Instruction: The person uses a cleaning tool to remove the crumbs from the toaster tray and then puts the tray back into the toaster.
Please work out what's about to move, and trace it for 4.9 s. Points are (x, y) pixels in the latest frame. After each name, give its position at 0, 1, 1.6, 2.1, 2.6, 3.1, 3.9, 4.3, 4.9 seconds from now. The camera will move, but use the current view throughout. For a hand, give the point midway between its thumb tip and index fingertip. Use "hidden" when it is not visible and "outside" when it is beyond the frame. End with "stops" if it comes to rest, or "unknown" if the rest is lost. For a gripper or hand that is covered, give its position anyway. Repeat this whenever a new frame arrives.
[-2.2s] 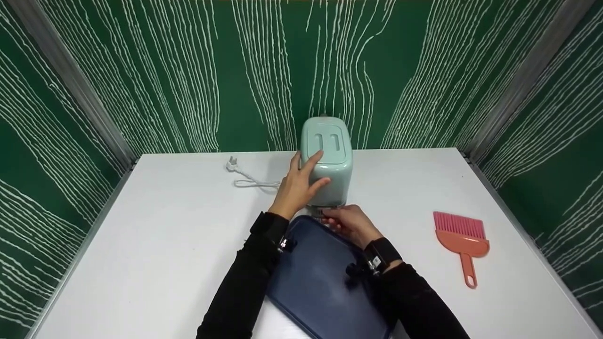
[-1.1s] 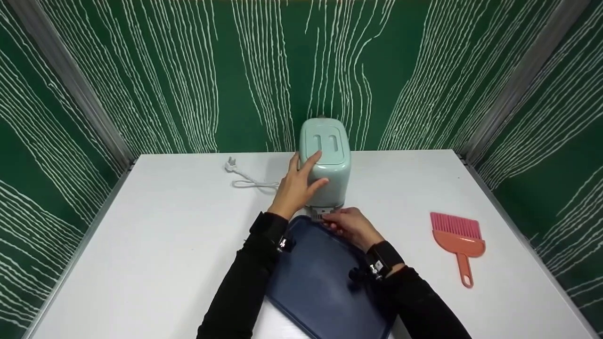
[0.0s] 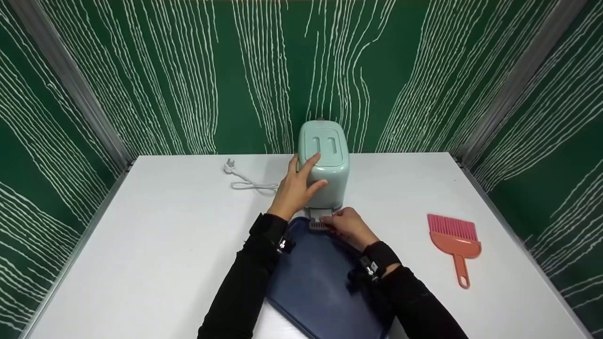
metal crumb tray with gray handle: (320, 218) (321, 221) (321, 222) (322, 223) (322, 225) (323, 226) (326, 229) (327, 231) (329, 233)
right hand: (338, 220) (340, 223) (341, 224) (340, 227) (342, 228) (343, 232) (347, 238) (349, 241) (352, 243)

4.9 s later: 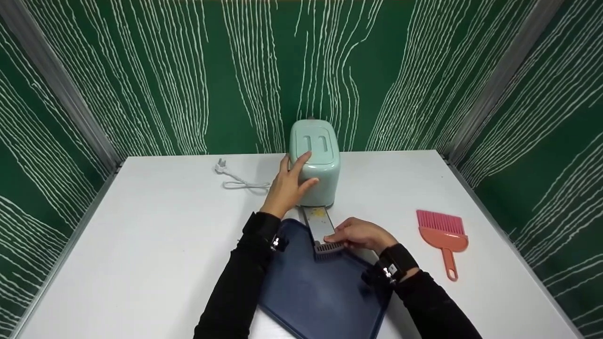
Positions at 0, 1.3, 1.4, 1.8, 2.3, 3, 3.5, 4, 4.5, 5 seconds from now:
metal crumb tray with gray handle: (321, 230) (326, 234) (326, 234) (328, 235) (332, 235) (336, 231) (342, 225) (344, 219) (345, 213) (345, 208)
right hand: (344, 240) (350, 248) (350, 249) (351, 251) (353, 254) (360, 251) (364, 245) (362, 241) (361, 236) (359, 230)

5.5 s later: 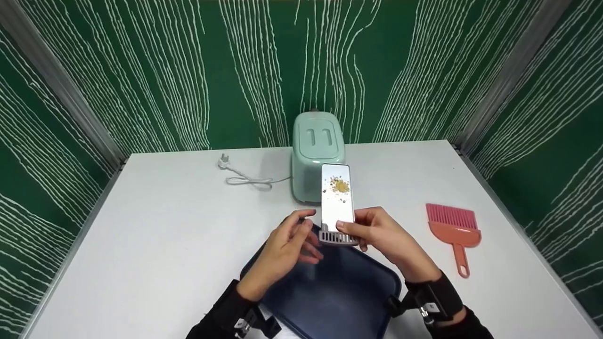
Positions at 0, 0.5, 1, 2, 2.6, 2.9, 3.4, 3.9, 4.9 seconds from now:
metal crumb tray with gray handle: (336, 203) (318, 204) (309, 208) (308, 209) (305, 205) (304, 205) (302, 202) (302, 203) (308, 207)
orange hand brush with pink bristles: (454, 232) (454, 232) (454, 232) (454, 232) (454, 232) (454, 232) (456, 229) (451, 230) (454, 216)
left hand: (328, 215) (327, 221) (319, 222) (314, 221) stops
right hand: (350, 227) (328, 229) (315, 232) (345, 217) (429, 206) (456, 230) (469, 253) (471, 252) (468, 237)

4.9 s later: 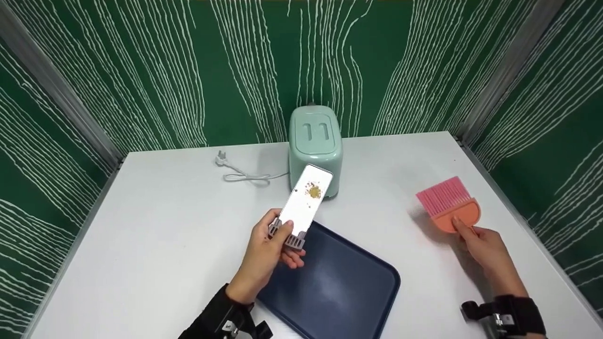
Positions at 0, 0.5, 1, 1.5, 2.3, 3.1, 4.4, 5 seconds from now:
metal crumb tray with gray handle: (304, 204) (308, 215) (296, 233) (282, 252) (268, 263) (268, 262) (273, 253) (273, 253)
orange hand brush with pink bristles: (453, 211) (436, 201) (388, 194) (321, 217) (299, 235) (300, 236) (314, 229) (319, 229)
left hand: (307, 217) (307, 224) (293, 238) (287, 250) (288, 255) (284, 256) (274, 255) (271, 255)
right hand: (468, 231) (455, 221) (418, 217) (356, 234) (337, 250) (340, 250) (356, 246) (362, 246)

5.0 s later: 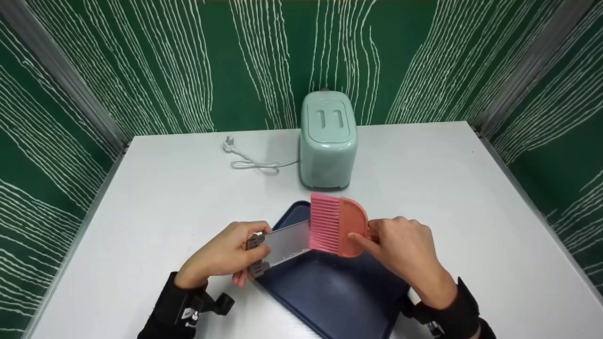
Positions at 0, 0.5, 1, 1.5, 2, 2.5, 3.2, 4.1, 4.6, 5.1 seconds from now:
metal crumb tray with gray handle: (285, 245) (287, 245) (285, 245) (270, 256) (276, 249) (281, 245) (283, 242) (285, 240) stops
orange hand brush with pink bristles: (344, 227) (357, 218) (340, 222) (319, 236) (320, 238) (330, 233) (344, 225) (353, 200) (349, 200) (347, 209)
right hand: (378, 241) (389, 235) (369, 238) (354, 250) (355, 252) (366, 247) (380, 240) (386, 222) (380, 220) (381, 227)

